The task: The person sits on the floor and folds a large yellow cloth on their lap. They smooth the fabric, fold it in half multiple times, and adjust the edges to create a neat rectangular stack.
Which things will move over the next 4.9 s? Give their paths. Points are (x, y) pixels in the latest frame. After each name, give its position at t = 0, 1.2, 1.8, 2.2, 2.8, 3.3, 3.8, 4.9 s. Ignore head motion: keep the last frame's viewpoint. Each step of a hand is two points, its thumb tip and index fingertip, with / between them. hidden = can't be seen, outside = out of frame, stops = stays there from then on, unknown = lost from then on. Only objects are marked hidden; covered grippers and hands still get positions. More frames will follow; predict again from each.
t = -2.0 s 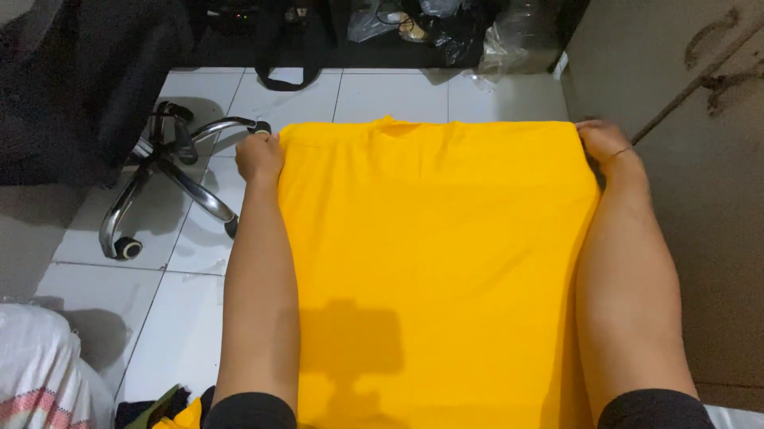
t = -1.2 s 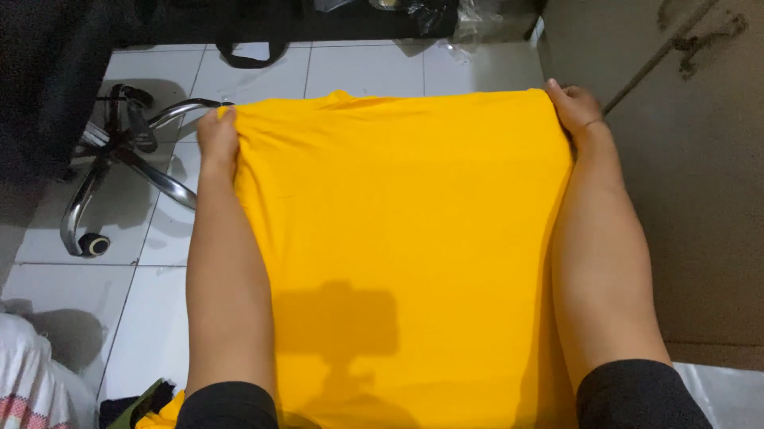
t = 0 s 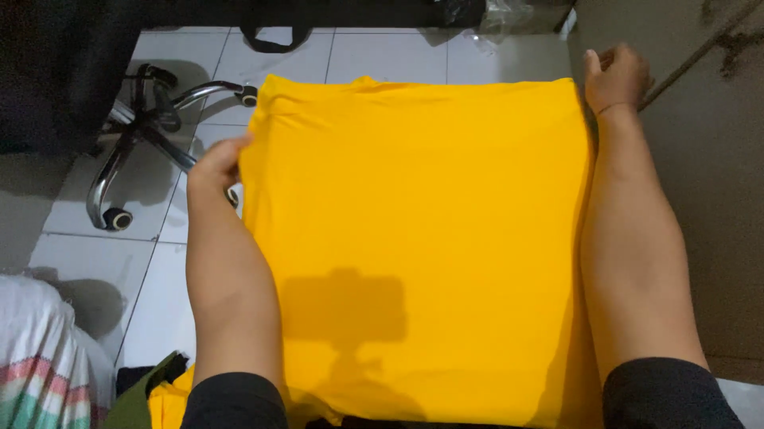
left hand: (255, 137)/(261, 145) (336, 126)/(319, 91) (312, 137)/(265, 127) (300, 145)/(267, 154) (419, 202)/(412, 161) (402, 226)/(394, 184) (299, 260)/(267, 223) (284, 345)/(250, 304)
right hand: (589, 50)/(598, 61) (515, 102)/(529, 82) (549, 125)/(571, 138) (485, 149)/(496, 117) (449, 191)/(458, 151) (452, 231)/(464, 186) (556, 276)/(591, 238) (576, 369)/(618, 324)

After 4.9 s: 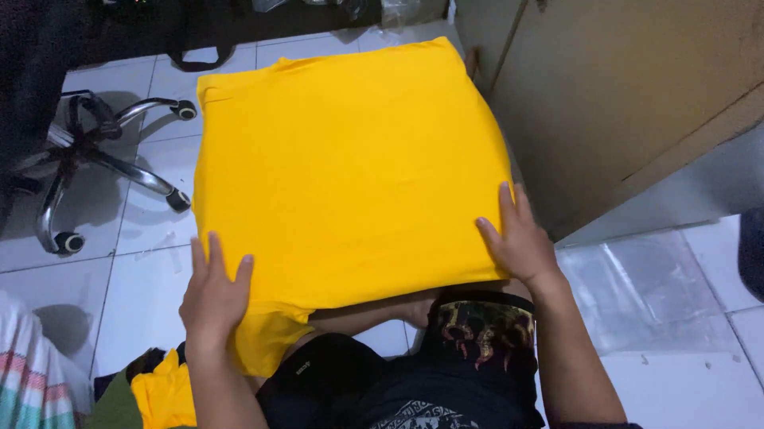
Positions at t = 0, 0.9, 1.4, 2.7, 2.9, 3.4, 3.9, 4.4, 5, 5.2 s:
left hand: (249, 256)/(215, 238) (294, 158)/(277, 133) (338, 122)/(319, 99) (318, 72)/(310, 61) (313, 64)/(308, 64) (302, 62)/(299, 61) (295, 61)/(286, 44) (304, 101)/(284, 86) (354, 312)/(338, 258) (317, 308)/(320, 292)
right hand: (476, 219)/(501, 185) (420, 148)/(427, 119) (347, 118)/(352, 93) (453, 45)/(449, 50) (451, 48)/(448, 48) (442, 47)/(450, 45) (457, 51)/(468, 46) (379, 80)/(392, 61) (398, 272)/(391, 230) (402, 309)/(396, 264)

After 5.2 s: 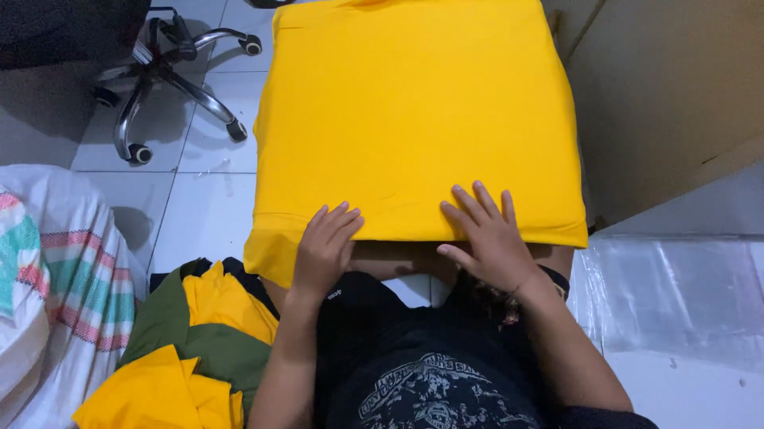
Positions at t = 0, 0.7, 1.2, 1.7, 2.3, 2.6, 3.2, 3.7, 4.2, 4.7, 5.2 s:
yellow T-shirt: (418, 119) (418, 119) (421, 121) (413, 99) (415, 84) (411, 70) stops
left hand: (359, 235)/(365, 220) (342, 215)/(350, 213) (210, 265)/(210, 246) (187, 88)/(179, 79) (223, 102)/(225, 105) (232, 122)/(241, 128) (191, 136)/(197, 134) (217, 153)/(217, 157) (203, 156)/(207, 157) (295, 98)/(293, 88) (412, 134)/(406, 104)
right hand: (439, 250)/(441, 207) (549, 194)/(539, 183) (629, 230)/(618, 192) (627, 87)/(631, 87) (594, 91)/(575, 88) (589, 120)/(577, 115) (612, 122)/(616, 105) (596, 131)/(605, 117) (604, 127)/(611, 116) (535, 85)/(550, 59) (429, 125)/(440, 91)

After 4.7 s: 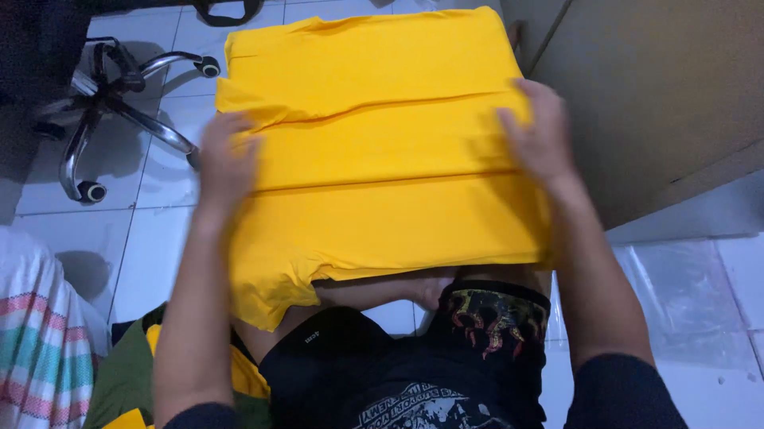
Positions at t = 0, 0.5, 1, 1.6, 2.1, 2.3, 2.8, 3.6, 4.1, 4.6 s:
left hand: (254, 136)/(250, 126) (382, 166)/(373, 132) (282, 167)/(253, 142) (265, 154)/(230, 131) (373, 134)/(366, 103) (392, 135)/(393, 101) (395, 145)/(394, 108) (406, 124)/(398, 91) (400, 131)/(404, 105) (386, 131)/(376, 95)
right hand: (504, 111)/(516, 83) (400, 153)/(408, 117) (492, 139)/(517, 107) (484, 116)/(502, 82) (392, 132)/(398, 98) (392, 129)/(394, 97) (476, 110)/(493, 82) (503, 103)/(541, 90) (403, 140)/(404, 107) (444, 125)/(469, 89)

